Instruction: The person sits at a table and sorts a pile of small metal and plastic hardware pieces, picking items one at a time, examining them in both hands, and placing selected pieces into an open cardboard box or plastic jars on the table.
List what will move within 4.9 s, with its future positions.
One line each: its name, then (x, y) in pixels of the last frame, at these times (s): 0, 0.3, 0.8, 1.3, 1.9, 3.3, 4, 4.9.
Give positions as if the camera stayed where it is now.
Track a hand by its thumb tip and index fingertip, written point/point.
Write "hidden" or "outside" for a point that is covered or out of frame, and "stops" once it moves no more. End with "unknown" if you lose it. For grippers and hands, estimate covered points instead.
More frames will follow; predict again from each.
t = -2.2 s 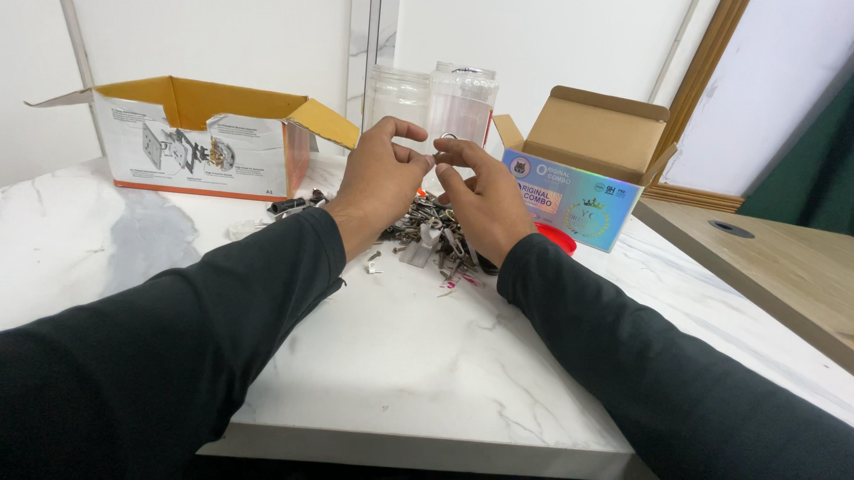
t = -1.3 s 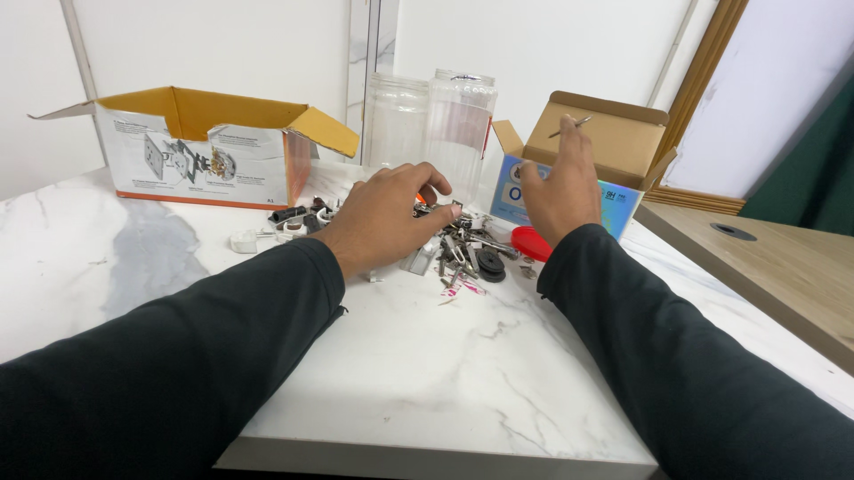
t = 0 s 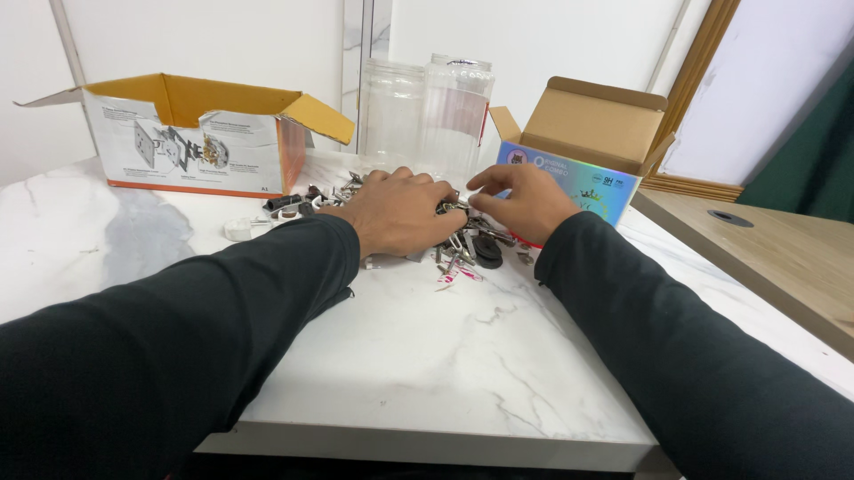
small metal clip: hidden (468, 212) (484, 199) hidden hidden hidden hidden hidden
left hand: (455, 220)/(448, 201) (453, 223)/(446, 213) (452, 226)/(449, 213) (456, 229)/(448, 218) (452, 185)/(450, 154) (452, 240)/(448, 224) (439, 225)/(438, 218) (436, 174)/(434, 163)
right hand: (481, 201)/(479, 189) (476, 216)/(471, 205) (495, 206)/(492, 192) (480, 214)/(466, 206) (470, 179)/(463, 172) (465, 219)/(461, 213) (454, 207)/(445, 201) (451, 176)/(444, 166)

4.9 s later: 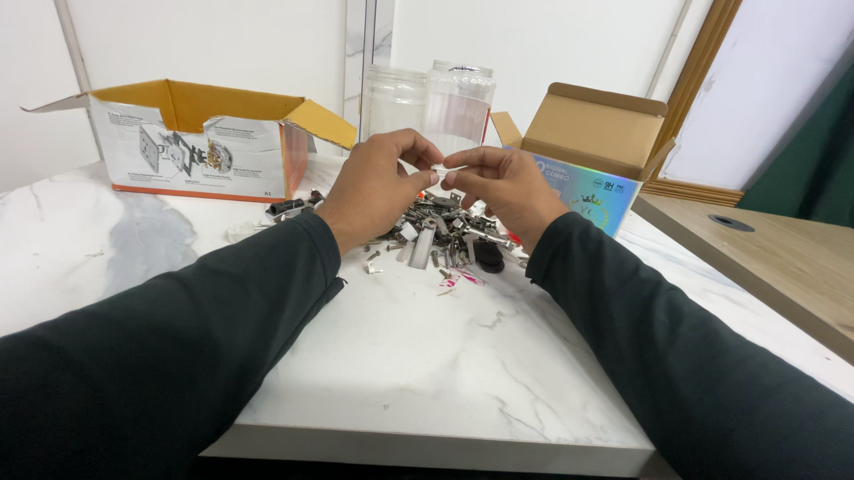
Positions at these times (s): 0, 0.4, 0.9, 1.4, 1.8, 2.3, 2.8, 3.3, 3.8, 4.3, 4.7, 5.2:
small white plastic clip: hidden hidden hidden hidden hidden (408, 191) (433, 169) (442, 169) hidden hidden hidden hidden
left hand: (436, 178)/(435, 167) (435, 169)/(433, 151) (277, 104)/(280, 95) (382, 180)/(380, 175) (377, 210)/(374, 206) (402, 194)/(399, 190) (432, 170)/(432, 165) (435, 167)/(434, 168) (325, 112)/(334, 104) (360, 127)/(347, 119) (397, 219)/(402, 219) (397, 220)/(399, 220)
right hand: (452, 180)/(444, 170) (449, 170)/(443, 161) (449, 187)/(445, 180) (442, 208)/(441, 199) (444, 210)/(443, 203) (441, 208)/(440, 203) (433, 188)/(438, 169) (445, 174)/(439, 163) (450, 209)/(442, 198) (416, 225)/(423, 220) (415, 228)/(430, 227) (411, 227)/(419, 219)

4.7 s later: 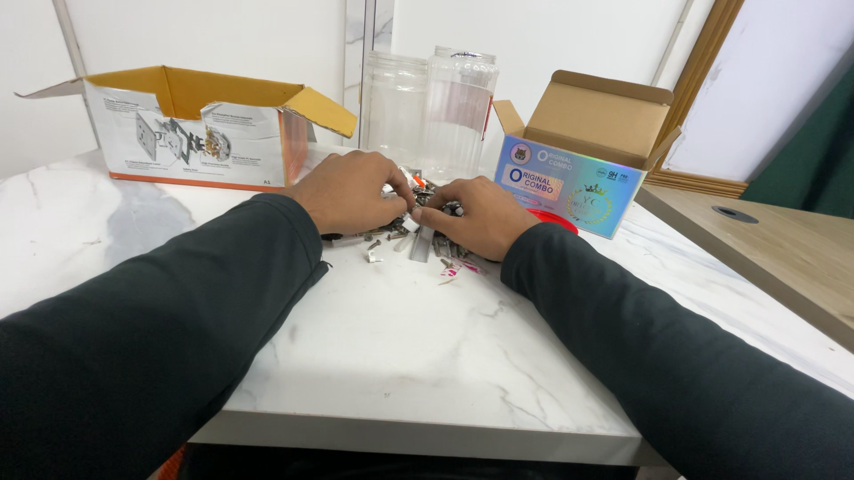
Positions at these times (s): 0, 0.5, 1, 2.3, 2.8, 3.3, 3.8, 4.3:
left hand: (397, 210)/(403, 210) (397, 211)/(399, 211) (399, 206)/(406, 206) (396, 202)/(404, 199) (398, 203)/(406, 200) (401, 203)/(406, 200) (407, 198)/(409, 194) (408, 194)/(408, 193)
right hand: (415, 218)/(430, 218) (411, 218)/(419, 210) (417, 212)/(423, 205) (426, 213)/(430, 211) (422, 212)/(429, 212) (423, 210)/(432, 212) (553, 123)/(550, 118) (588, 149)/(579, 148)

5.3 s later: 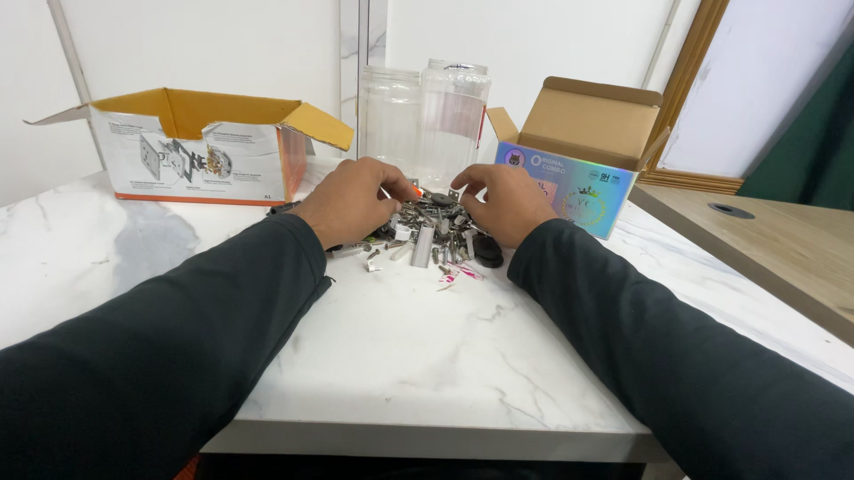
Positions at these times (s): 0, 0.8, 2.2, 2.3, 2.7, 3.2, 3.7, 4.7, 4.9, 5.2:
small white plastic piece: hidden hidden (411, 178) (404, 168) (356, 117) (286, 43) hidden hidden hidden hidden
left hand: (396, 206)/(412, 201) (379, 196)/(390, 194) (408, 185)/(409, 173) (394, 174)/(395, 162) (382, 158)/(390, 160) (328, 134)/(291, 52) (302, 143)/(276, 135) (391, 211)/(397, 210) (392, 212)/(397, 211) (384, 216)/(402, 215)
right hand: (465, 200)/(456, 186) (394, 241)/(394, 217) (411, 194)/(416, 173) (415, 195)/(422, 162) (404, 224)/(409, 215) (409, 233)/(410, 224) (411, 231)/(409, 223) (408, 242)/(405, 231) stops

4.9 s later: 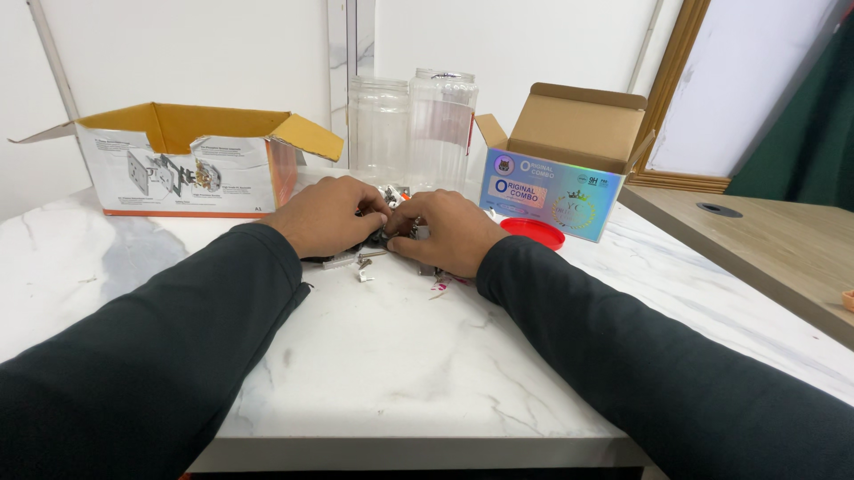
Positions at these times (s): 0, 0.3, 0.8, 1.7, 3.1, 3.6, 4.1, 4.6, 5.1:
black plastic plug with metal pin: hidden hidden hidden (390, 181) (356, 129) (329, 117) (256, 118) hidden hidden
left hand: (378, 220)/(383, 219) (369, 225)/(388, 223) (380, 227)/(385, 225) (396, 194)/(385, 185) (362, 151)/(347, 111) (344, 122)/(322, 108) (283, 147)/(254, 112) (319, 151)/(303, 116) (366, 221)/(358, 202)
right hand: (393, 248)/(392, 238) (394, 246)/(390, 239) (396, 245)/(395, 236) (395, 217)/(394, 181) (399, 204)/(392, 173) (397, 210)/(391, 181) (419, 204)/(416, 180) (425, 211)/(426, 191) (428, 223)/(429, 206)

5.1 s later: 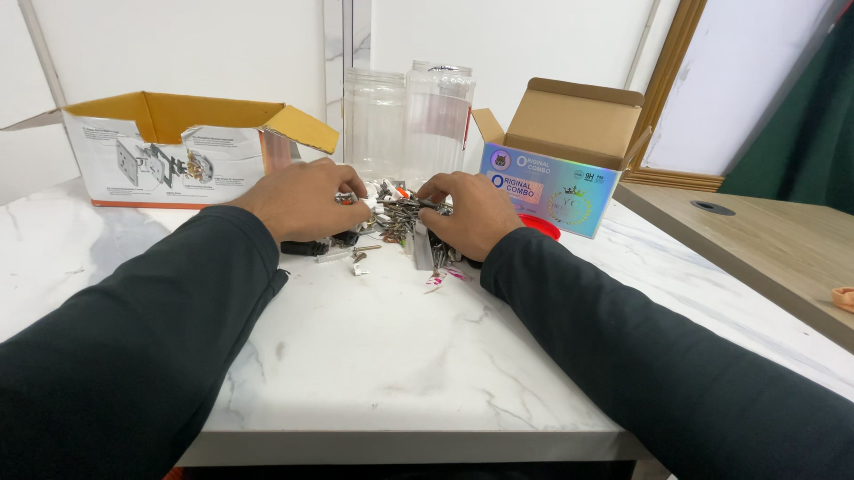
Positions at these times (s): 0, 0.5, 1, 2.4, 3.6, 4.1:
left hand: (361, 215)/(353, 196) (350, 212)/(365, 205) (364, 198)/(375, 194) (398, 177)/(403, 176) (400, 187)/(408, 168) (395, 184)/(395, 176)
right hand: (424, 217)/(425, 200) (422, 217)/(423, 203) (418, 212)/(419, 199) (403, 196)/(412, 183) (420, 177)/(413, 165) (428, 175)/(418, 162)

